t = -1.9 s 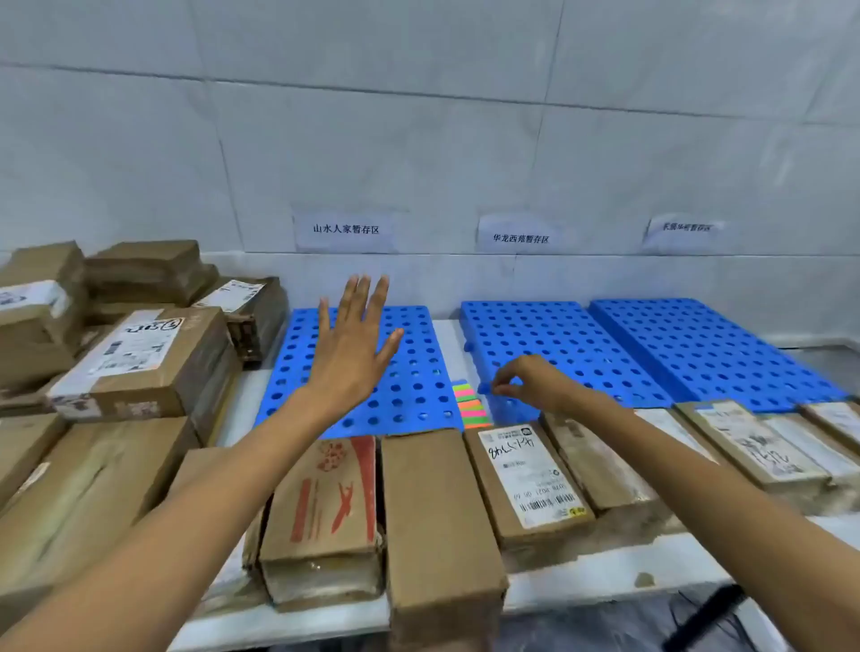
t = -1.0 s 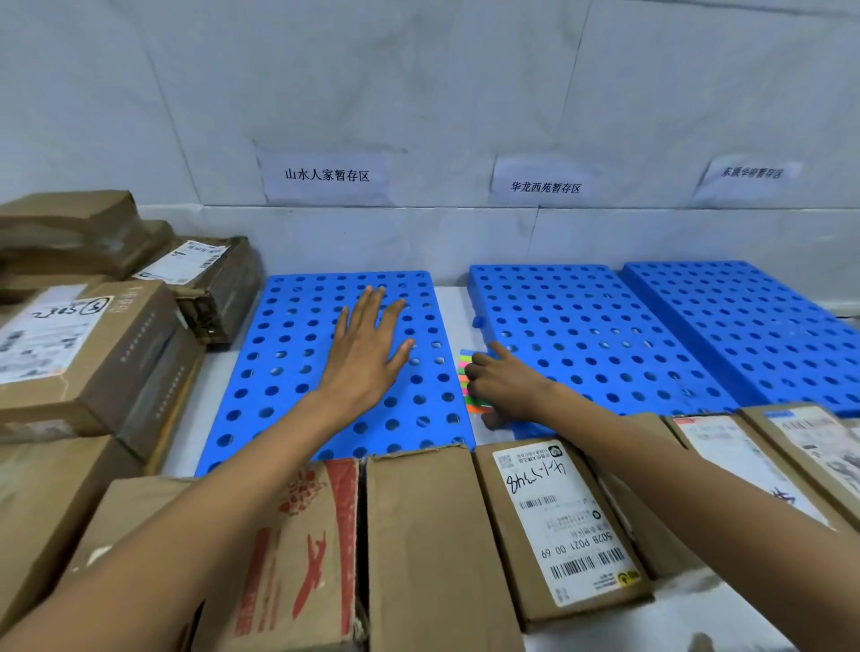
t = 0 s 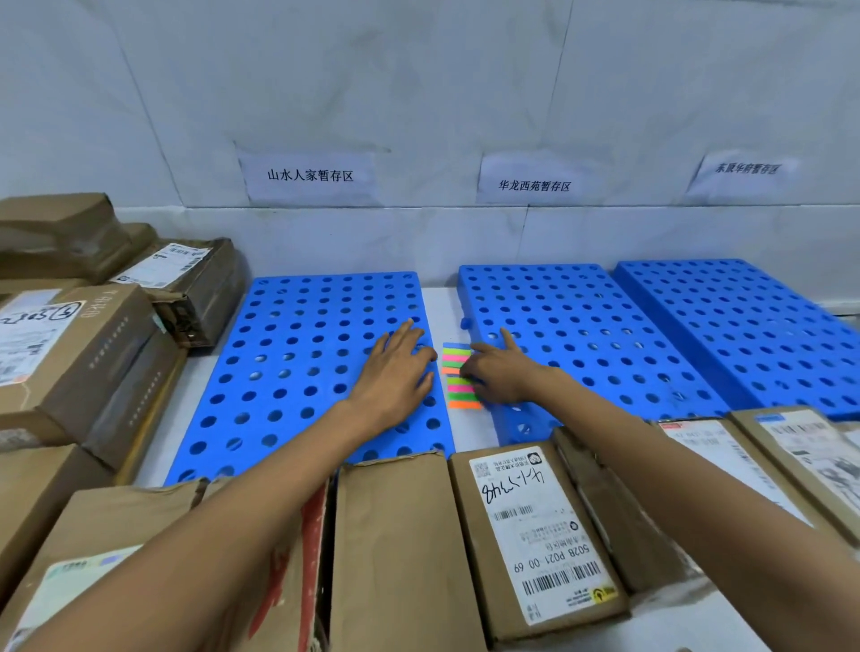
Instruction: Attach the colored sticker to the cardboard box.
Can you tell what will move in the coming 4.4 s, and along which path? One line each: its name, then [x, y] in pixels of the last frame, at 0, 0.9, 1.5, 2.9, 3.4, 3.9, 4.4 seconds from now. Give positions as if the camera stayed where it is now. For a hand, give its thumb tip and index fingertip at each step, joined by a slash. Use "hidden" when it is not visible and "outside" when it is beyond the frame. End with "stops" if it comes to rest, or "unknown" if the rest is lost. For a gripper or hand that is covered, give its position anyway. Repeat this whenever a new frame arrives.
pad of colored sticker strips: [462, 391] [458, 391] [465, 404] [390, 372] [280, 423] [266, 424] [218, 463]
left hand: [431, 365]/[433, 346] [432, 370]/[442, 343] [432, 369]/[439, 342] [357, 415]/[340, 399] [143, 516]/[170, 523] [151, 498]/[191, 476] [82, 502]/[114, 512]
right hand: [474, 384]/[466, 378] [453, 407]/[453, 368] [470, 422]/[456, 362] [409, 407]/[413, 379] [253, 462]/[234, 433] [166, 459]/[175, 417] [72, 535]/[81, 527]

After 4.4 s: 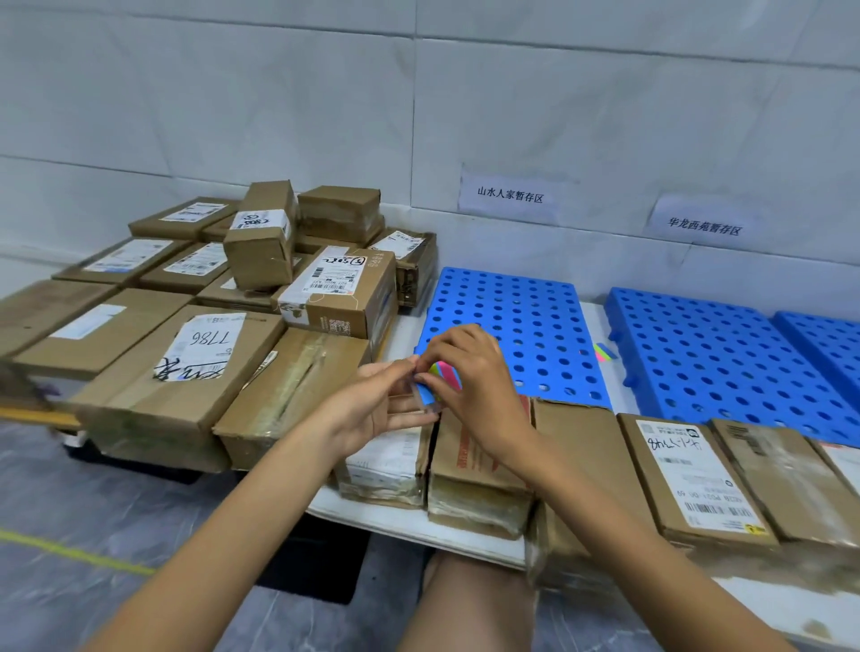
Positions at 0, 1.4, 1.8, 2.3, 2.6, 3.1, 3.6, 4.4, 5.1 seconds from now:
pad of colored sticker strips: [441, 379] [384, 364] [463, 402] [489, 402] [464, 382] [453, 385] [524, 407] [563, 432] [546, 422]
yellow sticker strip: hidden hidden hidden hidden [467, 405] [491, 435] stops
pink sticker strip: hidden hidden hidden hidden hidden hidden hidden [563, 431] [586, 473]
left hand: [423, 358]/[435, 369] [353, 356]/[364, 356] [452, 375]/[461, 369] [475, 377]/[482, 384] [449, 367]/[452, 367] [434, 364]/[438, 366] [513, 376]/[518, 375] [566, 402]/[566, 397] [544, 395]/[541, 386]
right hand: [416, 375]/[423, 371] [419, 374]/[422, 367] [465, 387]/[454, 368] [472, 389]/[483, 384] [472, 412]/[481, 405] [481, 422]/[488, 401] [534, 386]/[526, 364] [561, 421]/[572, 417] [579, 468]/[591, 443]

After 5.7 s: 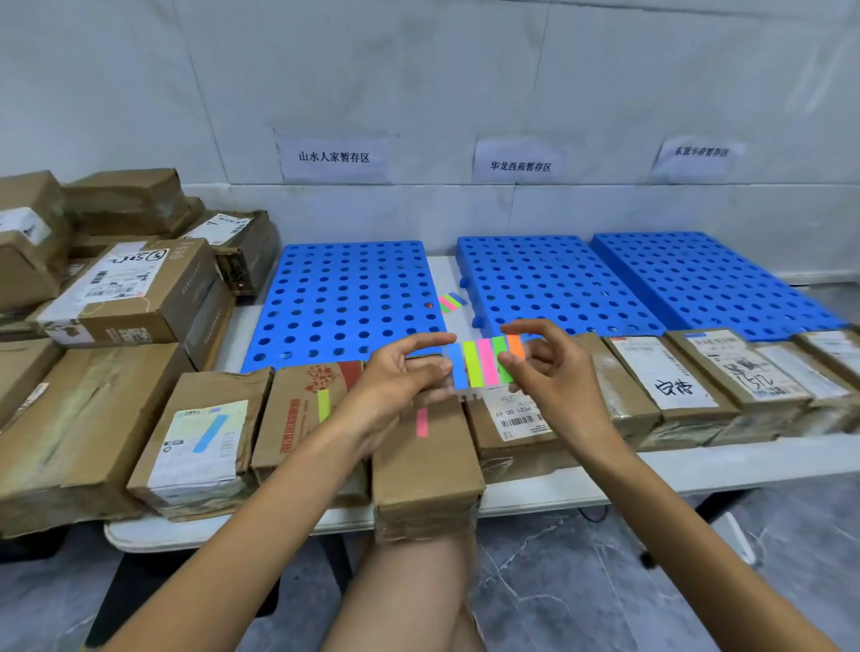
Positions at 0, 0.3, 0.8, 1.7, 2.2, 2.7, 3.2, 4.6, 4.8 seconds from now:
pad of colored sticker strips: [484, 363] [518, 375] [529, 378] [523, 376] [494, 346] [478, 349] [514, 366] [554, 357] [561, 362]
blue sticker strip: hidden hidden hidden [508, 387] [532, 375] [520, 392] [520, 405] stops
left hand: [453, 359]/[458, 338] [493, 369]/[493, 341] [506, 373]/[505, 348] [498, 360]/[493, 354] [470, 346]/[462, 333] [453, 347]/[444, 334] [485, 357]/[480, 339] [525, 351]/[520, 333] [531, 354]/[526, 336]
right hand: [500, 353]/[501, 330] [506, 369]/[499, 348] [507, 362]/[515, 358] [505, 369]/[504, 370] [534, 374]/[540, 375] [513, 392]/[505, 375] [535, 346]/[526, 323] [595, 367]/[596, 345] [600, 388]/[598, 355]

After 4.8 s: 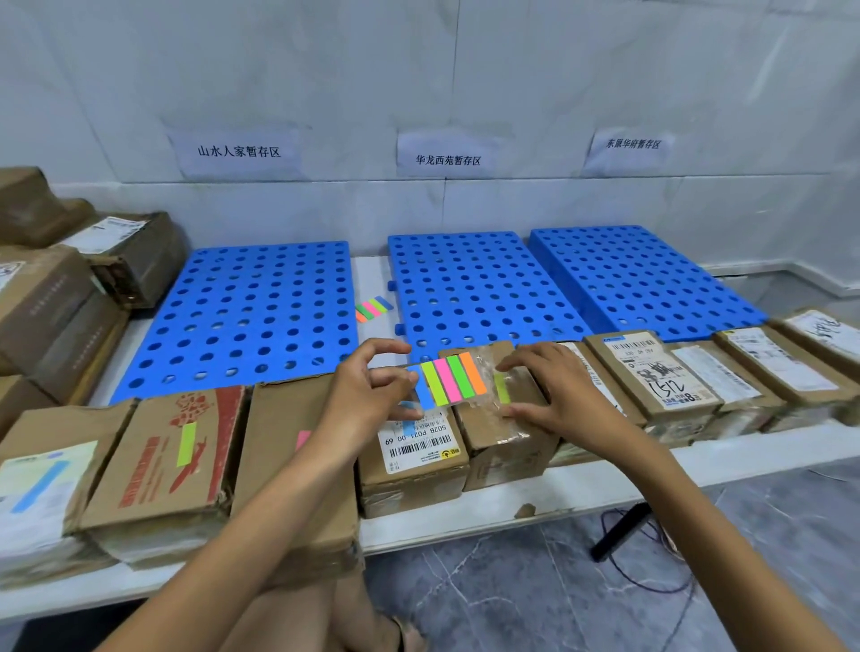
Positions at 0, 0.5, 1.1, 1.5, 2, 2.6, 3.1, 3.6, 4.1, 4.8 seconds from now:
pad of colored sticker strips: [449, 380] [486, 396] [506, 375] [540, 392] [523, 390] [482, 372] [475, 399] [497, 378] [529, 366] [598, 375]
pink sticker strip: hidden hidden [538, 390] [545, 387] [531, 390] [493, 371] [479, 401] [591, 384] [577, 380] hidden
left hand: [416, 373]/[412, 352] [463, 379]/[459, 354] [478, 368]/[472, 348] [508, 374]/[511, 357] [493, 369]/[497, 351] [469, 345]/[475, 341] [480, 367]/[484, 377] [497, 347]/[496, 354] [527, 342]/[523, 342] [562, 364]/[566, 345]
right hand: [497, 404]/[498, 367] [501, 380]/[483, 363] [537, 389]/[548, 387] [541, 370]/[551, 370] [522, 371]/[529, 369] [487, 354]/[493, 353] [476, 396]/[481, 390] [590, 364]/[591, 370] [570, 367]/[574, 357] [616, 367]/[615, 348]

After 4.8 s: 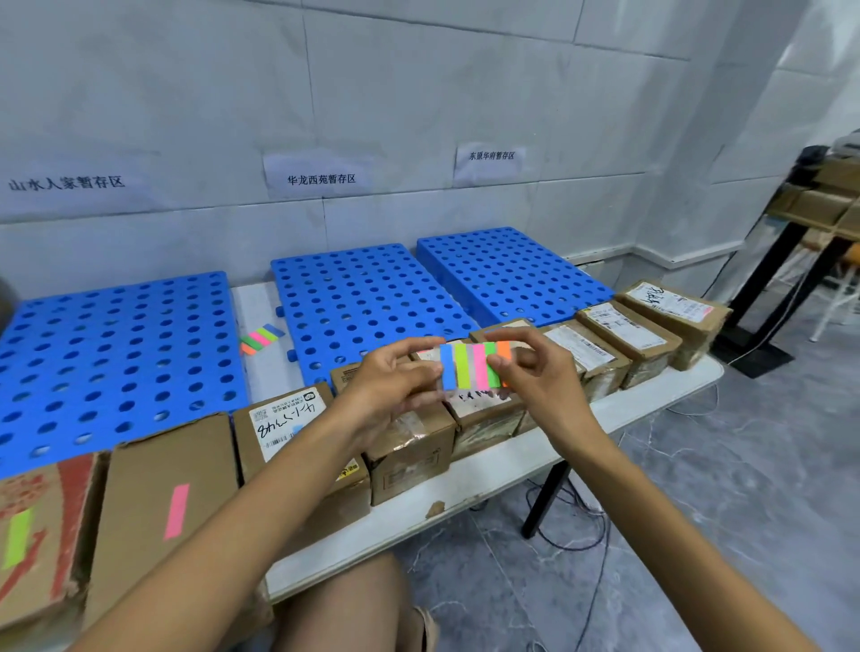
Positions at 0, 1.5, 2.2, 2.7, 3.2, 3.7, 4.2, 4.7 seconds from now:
pad of colored sticker strips: [476, 367] [535, 344] [494, 319] [536, 343] [557, 355] [583, 364] [557, 325] [562, 311]
blue sticker strip: hidden [514, 361] [534, 354] hidden hidden hidden [530, 360] [530, 360]
yellow sticker strip: hidden hidden hidden hidden hidden [570, 361] [603, 354] [587, 351]
left hand: [442, 362]/[445, 344] [512, 340]/[506, 332] [471, 314]/[463, 308] [513, 330]/[509, 321] [544, 338]/[537, 325] [568, 336]/[561, 333] [539, 311]/[534, 307] [542, 299]/[543, 294]
right hand: [488, 356]/[486, 339] [523, 367]/[527, 366] [527, 351]/[535, 338] [607, 322]/[580, 286] [560, 344]/[553, 328] [572, 349]/[581, 347] [613, 344]/[620, 344] [585, 340]/[590, 339]

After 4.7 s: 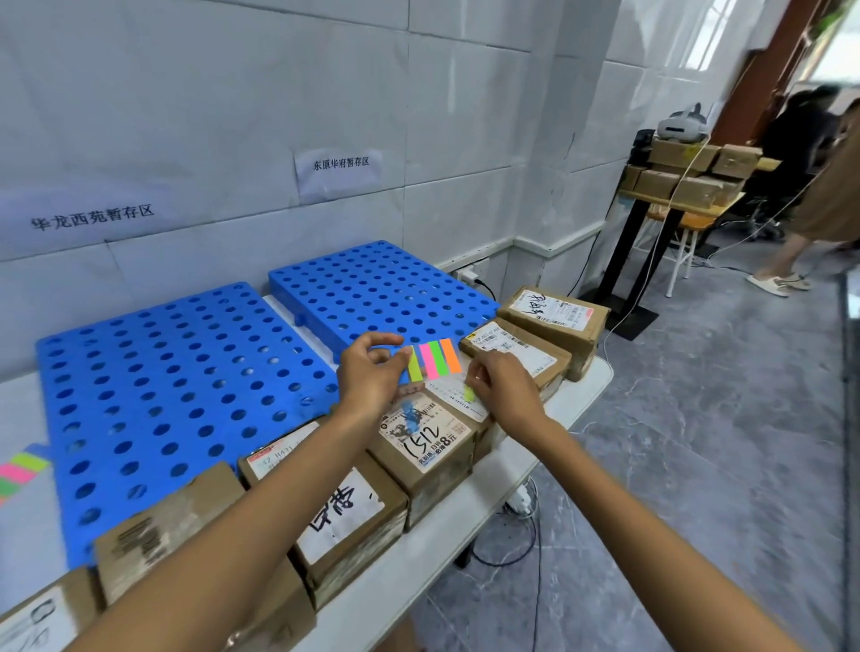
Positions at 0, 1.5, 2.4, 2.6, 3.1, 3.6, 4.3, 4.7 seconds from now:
pad of colored sticker strips: [430, 360] [493, 411] [514, 425] [517, 427] [524, 411] [518, 411] [495, 394] [510, 418]
pink sticker strip: hidden hidden [522, 425] [525, 431] [531, 418] [523, 417] [547, 400] [547, 383]
left hand: [404, 348]/[403, 343] [476, 389]/[460, 368] [497, 404]/[482, 383] [498, 405]/[484, 386] [525, 380]/[526, 391] [509, 389]/[513, 387] [479, 372]/[483, 371] [507, 388]/[495, 377]
right hand: [466, 378]/[471, 378] [498, 410]/[495, 384] [513, 417]/[533, 410] [513, 418]/[527, 413] [524, 402]/[525, 394] [522, 418]/[522, 408] [562, 388]/[559, 385] [538, 397]/[541, 369]

